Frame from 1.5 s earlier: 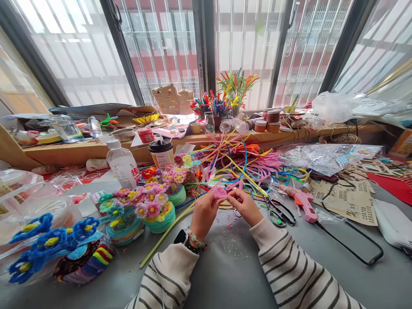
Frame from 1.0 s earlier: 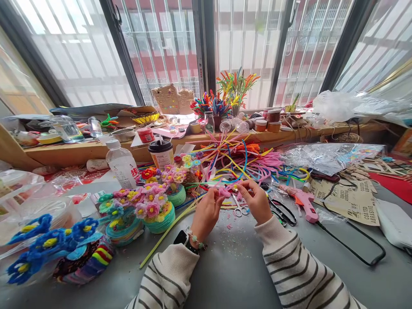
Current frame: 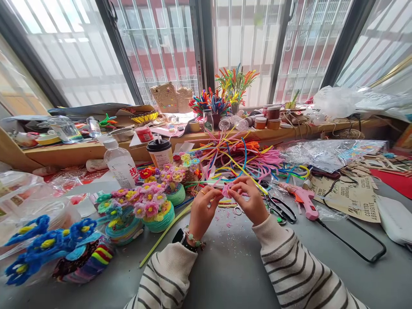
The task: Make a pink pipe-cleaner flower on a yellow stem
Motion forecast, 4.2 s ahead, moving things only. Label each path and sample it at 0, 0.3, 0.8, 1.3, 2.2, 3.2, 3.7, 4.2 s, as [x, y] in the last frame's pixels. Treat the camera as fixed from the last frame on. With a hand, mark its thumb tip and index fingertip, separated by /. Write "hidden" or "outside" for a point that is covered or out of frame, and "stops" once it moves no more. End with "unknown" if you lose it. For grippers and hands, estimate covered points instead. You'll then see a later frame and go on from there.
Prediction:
pink pipe-cleaner flower: [226, 191] [217, 185] [218, 188] [220, 194] [214, 187] [219, 193] [215, 188] [219, 188]
left hand: [221, 197]/[223, 197] [218, 194]/[217, 192] [223, 198]/[218, 199] [220, 197]/[218, 205] [220, 197]/[216, 201] [220, 196]/[219, 204] [221, 194]/[219, 201] [221, 195]/[219, 194]
right hand: [231, 192]/[231, 193] [234, 188]/[233, 190] [227, 194]/[227, 197] [227, 194]/[224, 194] [225, 195]/[222, 194] [225, 196]/[224, 196] [225, 193]/[220, 195] [228, 191]/[226, 197]

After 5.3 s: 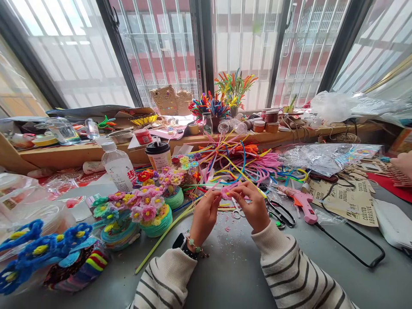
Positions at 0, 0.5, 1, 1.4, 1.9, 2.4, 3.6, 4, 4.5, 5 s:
pink pipe-cleaner flower: [225, 193] [226, 194] [207, 183] [212, 187] [207, 189] [211, 199] hidden hidden [217, 204] [217, 204]
small silver scissors: [236, 210] [236, 210] [236, 210] [236, 210] [236, 210] [236, 210] [236, 210] [235, 206] [241, 209] [240, 192]
left hand: [220, 200]/[225, 197] [219, 200]/[224, 199] [204, 194]/[203, 187] [207, 194]/[207, 183] [205, 191]/[205, 184] [210, 193]/[189, 178] [220, 201]/[220, 203] [216, 197]/[217, 195] stops
right hand: [233, 193]/[229, 194] [235, 191]/[234, 192] [213, 233]/[211, 232] [253, 197]/[247, 195] [305, 215]/[309, 213] [299, 210]/[303, 201] [236, 195]/[234, 196] [238, 210]/[243, 212] [245, 214]/[247, 216] [238, 195]/[239, 196]

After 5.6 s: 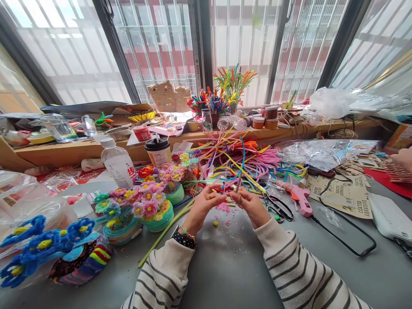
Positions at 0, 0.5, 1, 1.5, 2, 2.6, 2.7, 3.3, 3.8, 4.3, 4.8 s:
pink pipe-cleaner flower: [223, 207] [231, 210] [225, 197] [223, 198] [225, 199] [222, 203] [222, 204] [222, 206] stops
small silver scissors: [238, 189] [239, 194] [233, 201] [229, 202] stops
left hand: [225, 197]/[222, 187] [232, 206]/[236, 207] [220, 191]/[221, 192] [220, 190]/[221, 193] [223, 192]/[226, 196] [224, 194]/[227, 199] [225, 195]/[228, 201] [225, 196]/[229, 205] [226, 198]/[228, 205] [225, 199]/[224, 205] [224, 198]/[224, 204]
right hand: [231, 196]/[228, 199] [237, 190]/[234, 195] [232, 201]/[221, 207] [229, 211]/[225, 216] [229, 206]/[229, 220] [223, 210]/[234, 219] [223, 211]/[234, 220] [226, 209]/[231, 222] [225, 208]/[234, 221] stops

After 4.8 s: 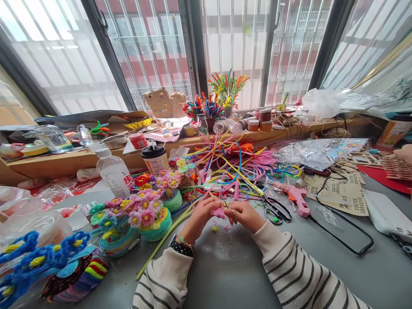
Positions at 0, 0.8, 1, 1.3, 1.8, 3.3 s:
pink pipe-cleaner flower: [218, 213] [218, 216] [219, 217] [219, 217] [220, 218] [222, 224]
small silver scissors: [226, 207] [227, 209] [227, 210] [227, 210] [225, 206] [236, 200]
left hand: [221, 203]/[221, 209] [223, 202]/[223, 209] [223, 203]/[225, 210] [223, 203]/[223, 210] [223, 203]/[224, 210] [229, 209]/[232, 218]
right hand: [223, 212]/[233, 226] [227, 213]/[227, 223] [224, 216]/[225, 224] [224, 218]/[226, 226] [224, 215]/[220, 220] [230, 199]/[229, 207]

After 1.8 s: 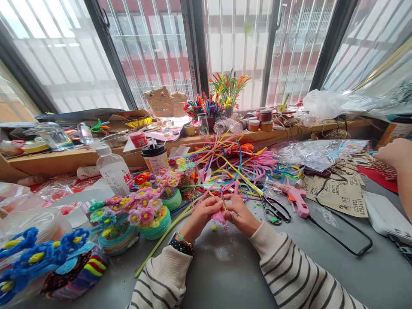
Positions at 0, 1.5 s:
small silver scissors: [225, 206] [235, 199]
left hand: [223, 203]/[223, 210] [228, 209]/[231, 218]
right hand: [224, 214]/[219, 220] [229, 199]/[229, 207]

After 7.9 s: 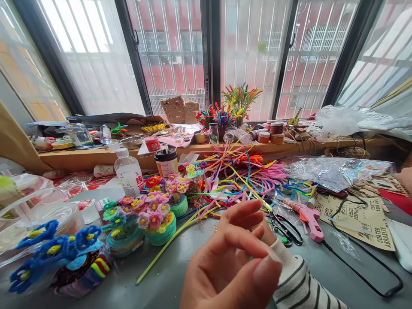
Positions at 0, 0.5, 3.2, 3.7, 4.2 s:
pink pipe-cleaner flower: hidden [233, 237] [233, 237] [230, 235] [223, 222]
small silver scissors: hidden [246, 210] [235, 211] [241, 210] [255, 204]
left hand: [268, 261]/[273, 260] [240, 204]/[245, 202] [236, 222]/[230, 228] [235, 226]/[228, 230] [226, 213]/[222, 218]

